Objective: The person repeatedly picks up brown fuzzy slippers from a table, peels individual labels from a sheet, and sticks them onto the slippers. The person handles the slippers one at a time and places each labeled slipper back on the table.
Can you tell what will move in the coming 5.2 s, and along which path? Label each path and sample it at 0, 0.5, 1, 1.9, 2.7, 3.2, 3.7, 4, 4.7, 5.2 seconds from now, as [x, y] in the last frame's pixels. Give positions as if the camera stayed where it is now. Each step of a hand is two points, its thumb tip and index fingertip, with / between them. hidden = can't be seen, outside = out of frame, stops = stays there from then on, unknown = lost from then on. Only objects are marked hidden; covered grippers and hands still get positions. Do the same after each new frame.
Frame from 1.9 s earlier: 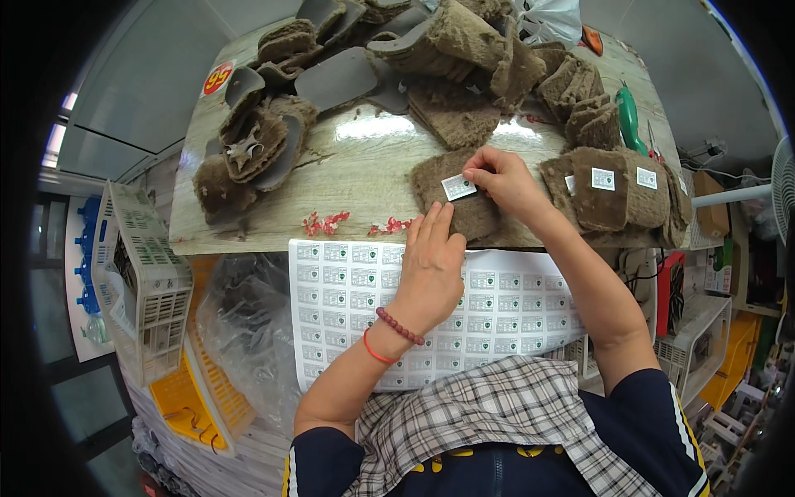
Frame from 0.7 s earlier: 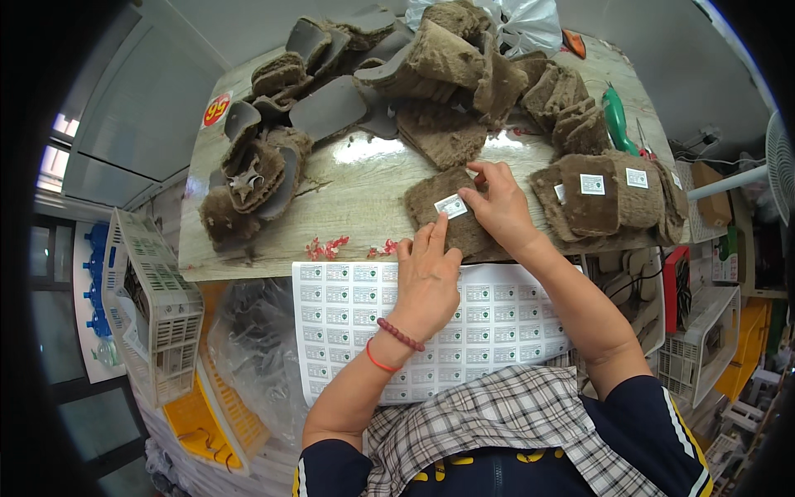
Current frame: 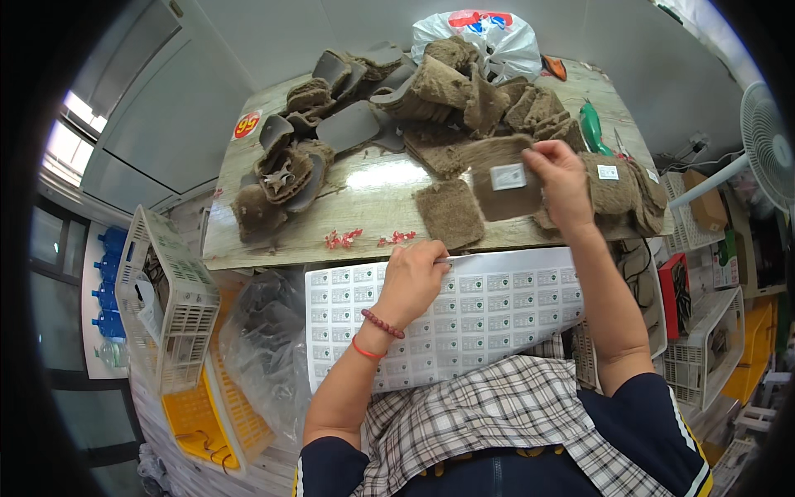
brown fuzzy slipper piece: [503, 178] [545, 183] stops
small white label: [507, 176] [545, 170] stops
small white label: hidden [452, 261] [454, 264] [462, 210] [450, 213] stops
left hand: [442, 268]/[439, 261] [453, 270]/[449, 246] [449, 271]/[451, 245] [445, 258]/[442, 254] stops
right hand: [524, 154]/[529, 150] [472, 268]/[471, 256] [469, 267]/[469, 261] [471, 199]/[472, 203] [456, 202]/[457, 204] [456, 203]/[458, 205] [455, 204]/[459, 204] [455, 205]/[460, 204] [450, 211]/[458, 188] [457, 211]/[463, 202]

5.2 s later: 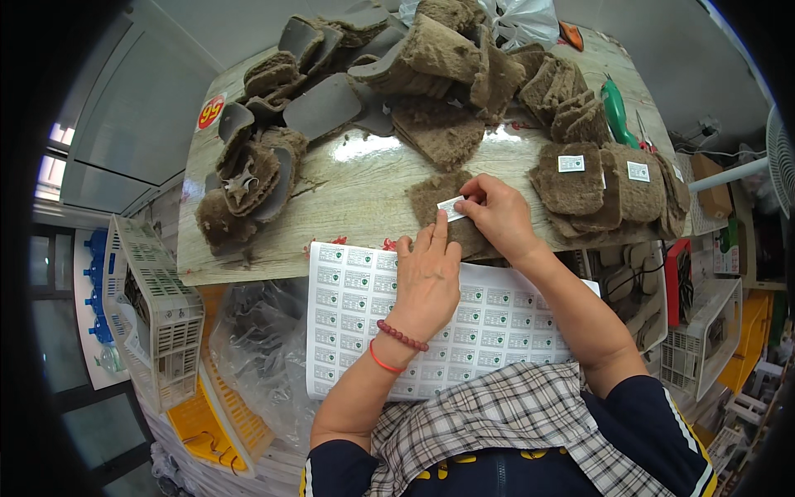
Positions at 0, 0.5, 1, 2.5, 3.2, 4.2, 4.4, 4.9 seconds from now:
brown fuzzy slipper piece: [447, 211] [447, 211] [447, 211] [452, 209] [578, 171] stops
brown fuzzy slipper piece: [439, 132] [439, 132] [439, 132] [439, 132] [439, 132] [455, 193] [456, 188] [451, 188]
small white label: [452, 209] [484, 181] [454, 205] [453, 205] hidden [574, 156] stops
right hand: [463, 203]/[469, 192] [490, 174]/[489, 175] [460, 193]/[464, 192] [457, 196]/[477, 184] [530, 136]/[526, 110] [458, 197]/[448, 177] [473, 198]/[460, 192] [461, 172]/[470, 157]

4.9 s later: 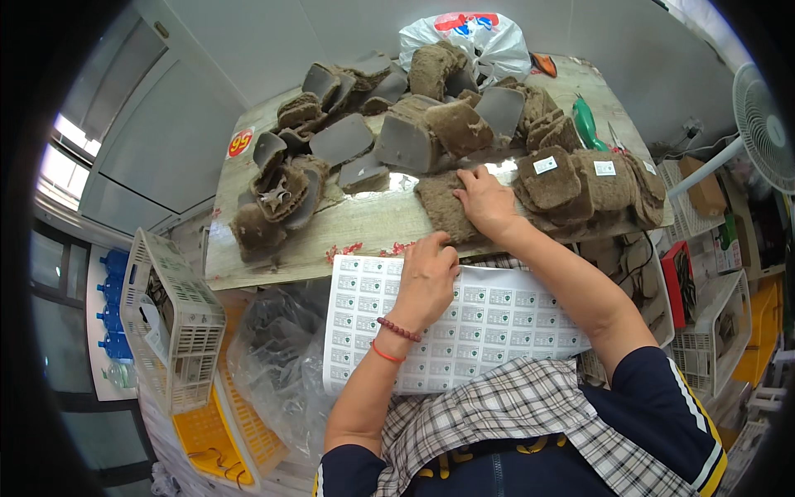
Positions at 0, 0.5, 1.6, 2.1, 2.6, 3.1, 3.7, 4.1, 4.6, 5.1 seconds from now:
white label sheet: [455, 324] [455, 326] [464, 321] [465, 321] [467, 322] [467, 322] [467, 322] [467, 322] [474, 323] [479, 323]
brown fuzzy slipper piece: [450, 205] [451, 219] [451, 219] [451, 219] [451, 219] [451, 219] [451, 219] [450, 219] [563, 157] [571, 177]
small white label: hidden hidden [457, 268] [458, 213] [455, 217] [455, 217] [455, 219] [451, 217] [568, 155] [571, 162]
left hand: [455, 270]/[453, 265] [452, 268]/[449, 263] [436, 262]/[438, 258] [451, 259]/[449, 255] [450, 260]/[448, 258] [451, 260]/[448, 259] [452, 260]/[449, 259] [450, 259]/[446, 257] [444, 259]/[441, 256] [442, 263]/[446, 244]
right hand: [458, 192]/[465, 179] [479, 181]/[478, 162] [476, 272]/[478, 269] [467, 204]/[468, 206] [466, 206]/[467, 207] [464, 209]/[469, 210] [465, 211]/[478, 180] [465, 199]/[474, 193] [577, 133]/[586, 125] [460, 266]/[457, 257]

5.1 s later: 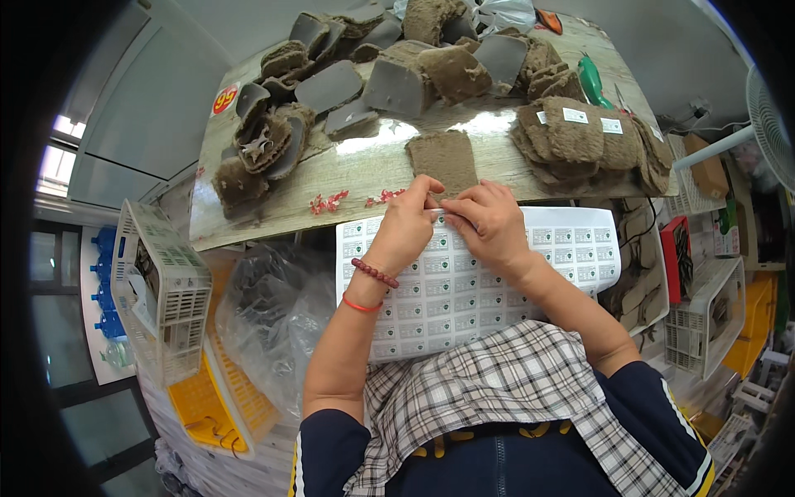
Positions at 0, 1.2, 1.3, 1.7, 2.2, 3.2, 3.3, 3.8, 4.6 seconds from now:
white label sheet: [472, 278] [473, 276] [478, 273] [480, 275] [482, 276] [482, 276] [482, 276] [485, 269] [491, 276]
brown fuzzy slipper piece: [442, 163] [442, 163] [442, 163] [442, 163] [442, 163] [442, 163] [443, 166] [489, 128] [569, 130]
small white label: [437, 211] [457, 164] [453, 159] [448, 166] [447, 167] [448, 163] [444, 164] [489, 119] [569, 115]
left hand: [433, 214]/[439, 193] [430, 212]/[430, 205] [434, 211]/[436, 203] [437, 211]/[439, 204] [437, 213]/[439, 207] [439, 210]/[438, 206] [438, 210]/[439, 206] [420, 221]/[418, 212] [432, 213]/[428, 207]
right hand: [453, 216]/[450, 206] [471, 157]/[471, 159] [465, 151]/[465, 153] [456, 152]/[458, 154] [455, 155]/[460, 155] [459, 153]/[468, 143] [458, 152]/[468, 144] [511, 100]/[519, 98] [456, 213]/[452, 204]

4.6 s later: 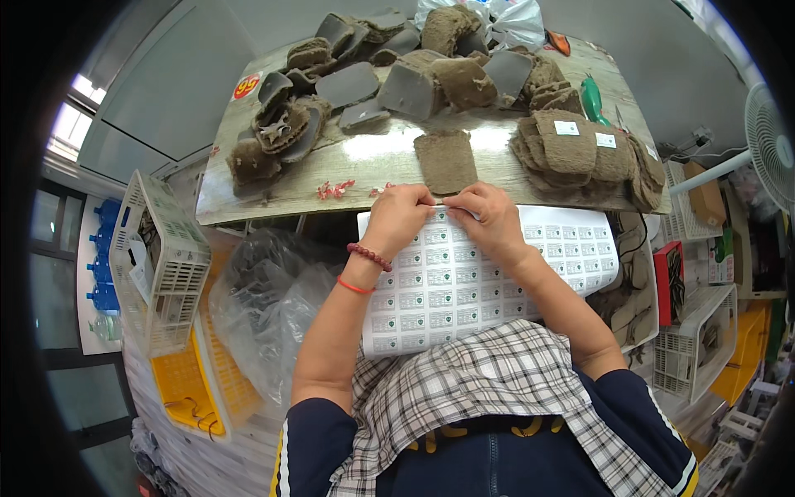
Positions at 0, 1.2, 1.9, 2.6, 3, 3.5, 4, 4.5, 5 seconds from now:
brown fuzzy slipper piece: [446, 162] [446, 162] [446, 162] [446, 162] [446, 162] [446, 162] [449, 162] [562, 141] [573, 139]
small white label: [439, 211] [433, 218] [452, 156] [449, 162] [446, 161] [445, 160] [447, 160] [568, 126] [577, 128]
left hand: [431, 210]/[428, 204] [416, 213]/[421, 209] [436, 200]/[435, 198] [434, 202]/[437, 200] [435, 203]/[436, 203] [436, 205]/[437, 202] [435, 206]/[435, 201] [416, 206]/[434, 189] [409, 211]/[429, 183]
right hand: [453, 211]/[451, 202] [446, 218]/[447, 212] [459, 146]/[460, 148] [455, 150]/[459, 151] [453, 153]/[458, 152] [454, 152]/[469, 127] [446, 152]/[464, 143] [554, 119]/[563, 100] [438, 213]/[439, 209]

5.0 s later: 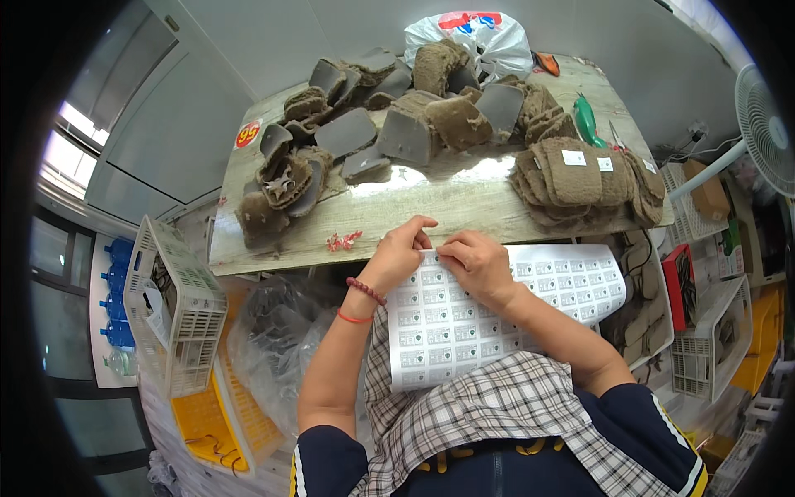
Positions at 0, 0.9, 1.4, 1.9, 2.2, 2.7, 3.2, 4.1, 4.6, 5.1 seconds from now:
brown fuzzy slipper piece: [458, 123] [458, 123] [449, 157] [440, 188] [441, 230] [454, 214] stops
small white label: [430, 255] [441, 261] [439, 252] [457, 244] [482, 213] [473, 194] [458, 208] stops
left hand: [417, 256]/[434, 227] [431, 102]/[422, 101] [476, 136]/[481, 131] [428, 181]/[417, 173] [423, 216]/[406, 180] [453, 249]/[459, 225] [451, 253]/[460, 225] [451, 259]/[458, 225] stops
right hand: [445, 258]/[445, 254] [451, 258]/[452, 255] [452, 249]/[452, 246] [472, 239]/[471, 237] [494, 208]/[496, 210] [484, 188]/[485, 189] [464, 198]/[466, 199] [465, 199]/[468, 196] [461, 204]/[467, 186] [459, 204]/[480, 186]

